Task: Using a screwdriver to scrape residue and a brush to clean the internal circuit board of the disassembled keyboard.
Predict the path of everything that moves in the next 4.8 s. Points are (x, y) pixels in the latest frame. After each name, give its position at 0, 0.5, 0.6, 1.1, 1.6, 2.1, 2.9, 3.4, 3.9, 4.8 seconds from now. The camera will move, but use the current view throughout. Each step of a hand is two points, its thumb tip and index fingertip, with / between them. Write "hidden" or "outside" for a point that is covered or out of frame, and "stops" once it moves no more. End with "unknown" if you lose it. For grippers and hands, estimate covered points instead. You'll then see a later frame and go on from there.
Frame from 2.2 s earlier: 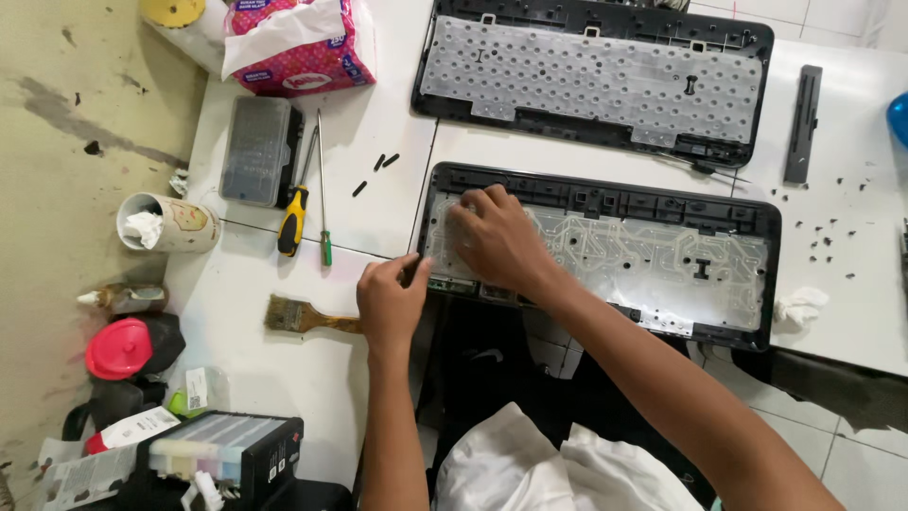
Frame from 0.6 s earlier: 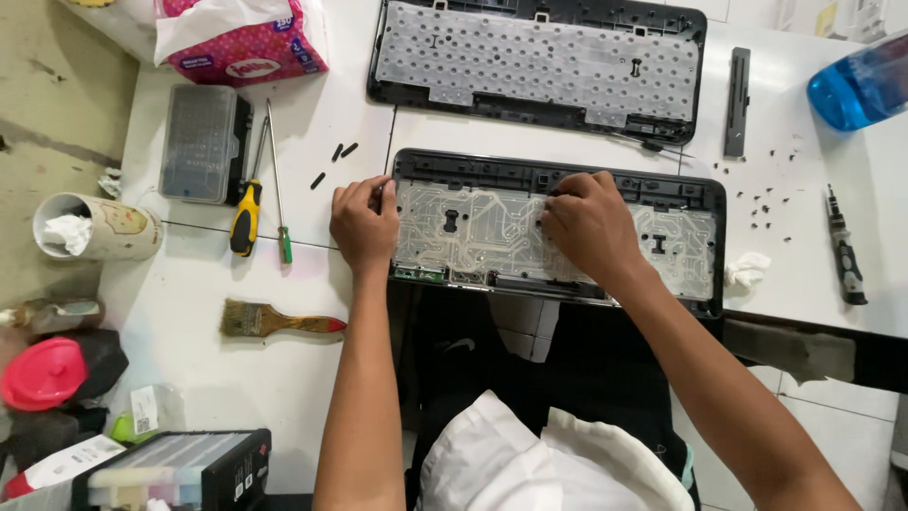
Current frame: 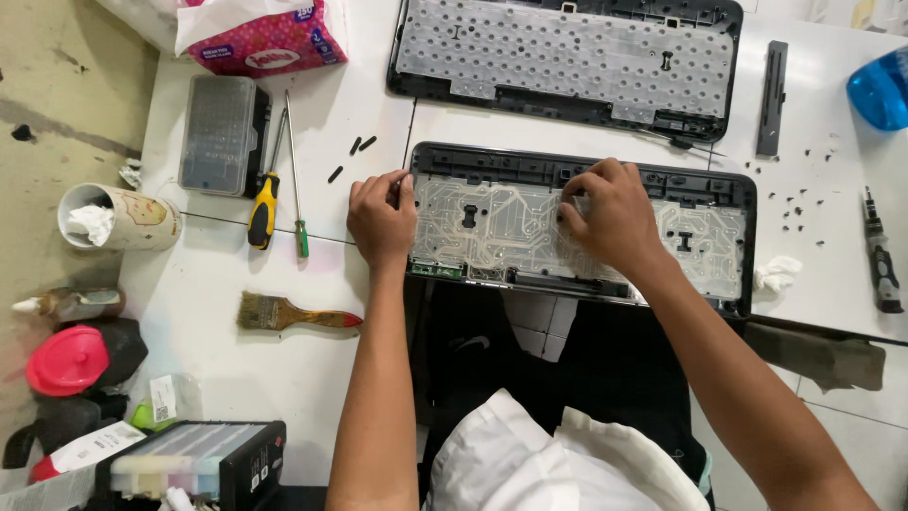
black keyboard shell with green circuit board: (579, 229) (582, 228) (584, 228) (584, 227) (583, 226) (600, 223) (572, 224) (586, 225) (570, 222) (558, 214)
transparent circuit membrane sheet: (577, 236) (579, 235) (579, 232) (585, 231) (582, 232) (600, 230) (577, 222) stops
black and silver precision screwdriver: (880, 255) (880, 255) (880, 255) hidden hidden hidden outside (640, 298) (480, 251) (447, 245)
left hand: (410, 186)/(408, 183) (407, 185)/(408, 183) (410, 186)/(408, 184) (410, 185)/(409, 184) (407, 184)/(407, 182) (419, 175)/(415, 173) (501, 255)/(489, 210) (479, 224)/(479, 197) (469, 297)/(456, 246) (469, 283)/(459, 249)
right hand: (568, 216)/(572, 206) (558, 214)/(570, 203) (552, 218)/(564, 203) (539, 217)/(541, 214) (540, 211)/(535, 205) (549, 209)/(547, 184) (905, 250)/outside (601, 287)/(606, 273) (503, 271)/(496, 262) (505, 268)/(501, 259)

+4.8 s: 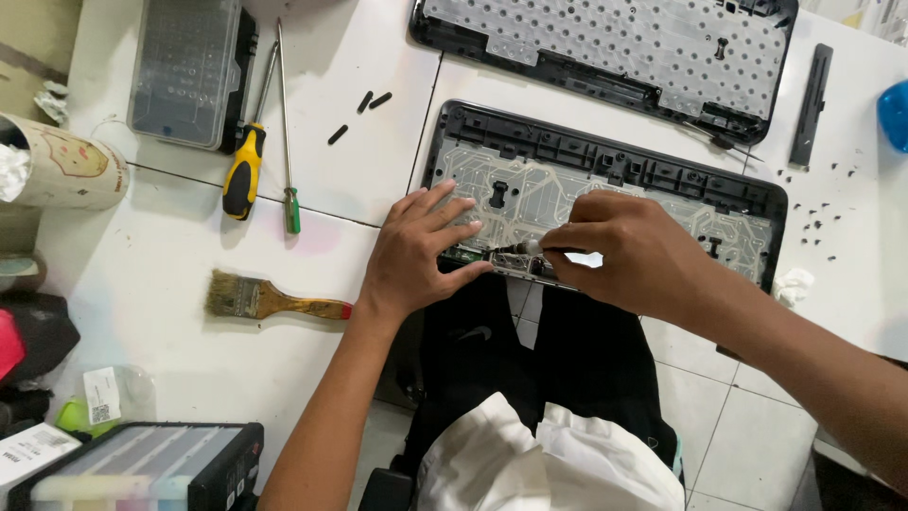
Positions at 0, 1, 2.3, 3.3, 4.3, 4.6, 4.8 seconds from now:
black and silver precision screwdriver: (543, 248) (537, 246) (493, 251) (495, 252) hidden hidden hidden
left hand: (492, 275)/(482, 236) (490, 273)/(481, 236) (473, 274)/(478, 231) (486, 280)/(478, 234) (465, 253)/(473, 237) stops
right hand: (550, 266)/(544, 255) (542, 266)/(537, 254) (513, 251)/(538, 259) (509, 236)/(535, 258) (497, 240)/(525, 260) (502, 242)/(516, 246) (499, 249)/(521, 257)

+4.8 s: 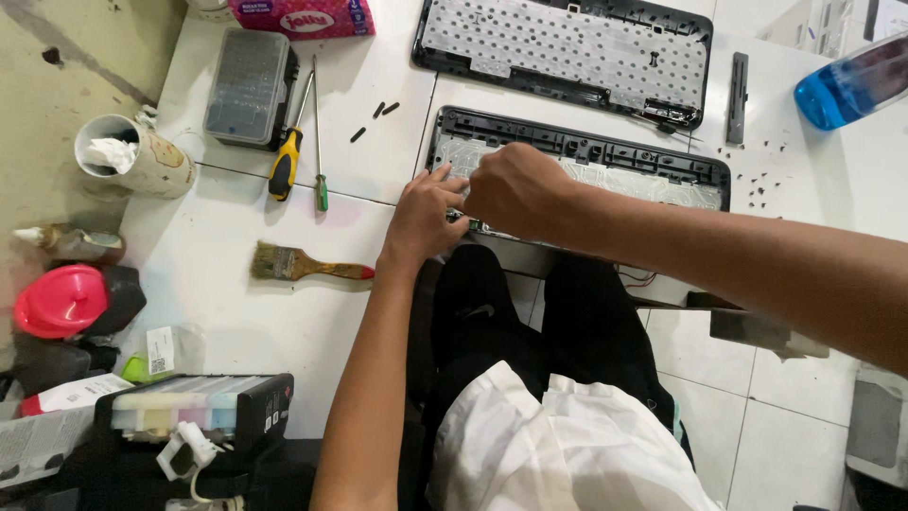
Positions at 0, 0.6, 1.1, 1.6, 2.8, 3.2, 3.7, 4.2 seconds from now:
black and silver precision screwdriver: hidden hidden (538, 177) (541, 184) (544, 184) (545, 184) (545, 184) (533, 197)
left hand: (470, 228)/(477, 218) (475, 231)/(478, 222) (474, 229)/(471, 229) (474, 227)/(470, 227) (489, 221)/(473, 216) (489, 222)/(475, 216) (390, 152)/(387, 160) (398, 172)/(392, 155)
right hand: (490, 210)/(508, 215) (496, 200)/(509, 203) (554, 184)/(566, 186) (539, 201)/(551, 192) (545, 200)/(554, 194) (546, 200)/(554, 192) (548, 202)/(556, 193) (533, 207)/(531, 195)

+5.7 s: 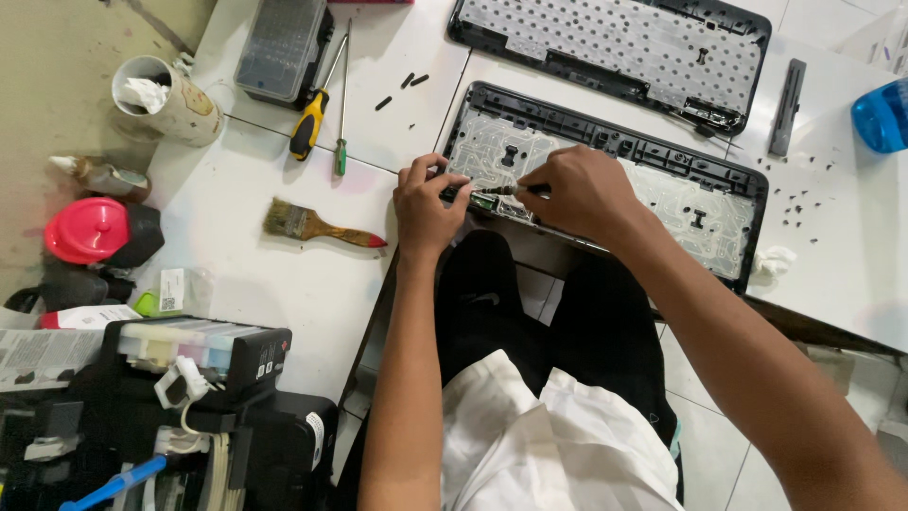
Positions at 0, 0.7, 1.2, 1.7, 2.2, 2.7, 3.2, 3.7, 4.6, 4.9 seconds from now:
black and silver precision screwdriver: (522, 190) (440, 192) (439, 190) hidden hidden hidden hidden hidden (533, 143) (577, 171)
left hand: (470, 196)/(466, 190) (452, 196)/(461, 189) (447, 195)/(459, 187) (447, 202)/(457, 196) (452, 207)/(460, 199) (462, 205)/(461, 197) (450, 201)/(460, 199) (445, 204)/(470, 198) (469, 206)/(468, 199) (470, 204)/(466, 200)
right hand: (524, 204)/(523, 192) (482, 176)/(484, 182) (478, 182)/(484, 184) (478, 183)/(487, 188) (483, 169)/(490, 176) (480, 172)/(496, 180) (492, 187)/(507, 191) (503, 187)/(519, 198) (565, 151)/(584, 169) (582, 192)/(587, 180)

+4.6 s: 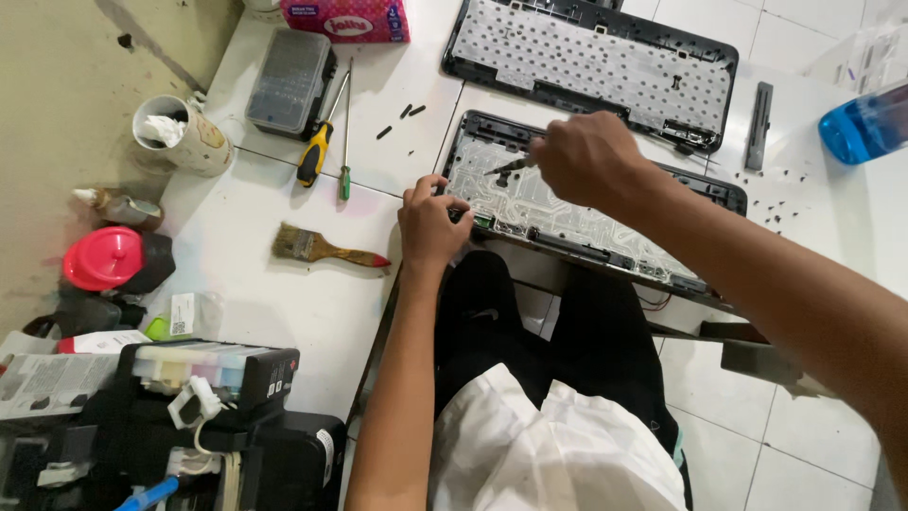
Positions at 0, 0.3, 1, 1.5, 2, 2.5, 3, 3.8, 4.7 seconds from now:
black and silver precision screwdriver: (528, 162) (570, 187) (584, 183) (587, 184) (589, 186) (589, 187) (589, 182) (496, 195) hidden
left hand: (470, 223)/(469, 217) (470, 221)/(467, 218) (466, 221)/(456, 222) (464, 219)/(449, 217) (468, 214)/(453, 214) (405, 173)/(397, 182) (409, 179)/(403, 173) (436, 212)/(445, 203) (436, 214)/(444, 206)
right hand: (558, 167)/(577, 184) (576, 205)/(581, 194) (587, 204)/(593, 195) (586, 204)/(593, 194) (591, 203)/(594, 196) (592, 205)/(596, 198) (589, 205)/(597, 199) (493, 205)/(488, 194) (453, 181)/(463, 186)

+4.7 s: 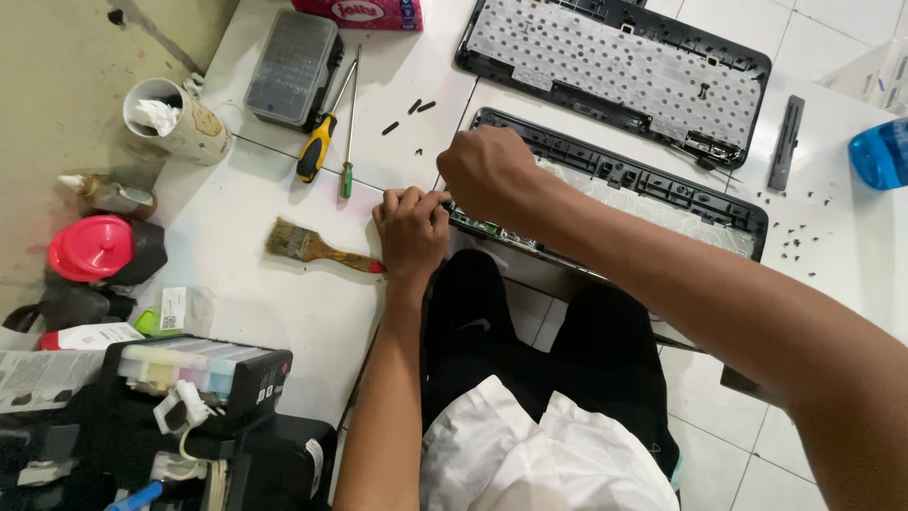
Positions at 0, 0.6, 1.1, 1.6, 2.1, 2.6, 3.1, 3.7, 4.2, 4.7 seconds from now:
left hand: (441, 216)/(450, 208) (439, 219)/(440, 224) (438, 220)/(441, 215) (438, 219)/(445, 213) (433, 220)/(447, 212) (437, 220)/(450, 209) (435, 224)/(440, 223) (436, 223)/(448, 208) (437, 220)/(448, 211) (439, 226)/(444, 218)
right hand: (462, 185)/(472, 190) (452, 197)/(479, 208) (459, 203)/(482, 212) (484, 203)/(502, 215) (474, 201)/(486, 204) (470, 191)/(481, 198) (454, 207)/(471, 216) (470, 198)/(484, 212) (462, 219)/(475, 227) (454, 203)/(471, 217)

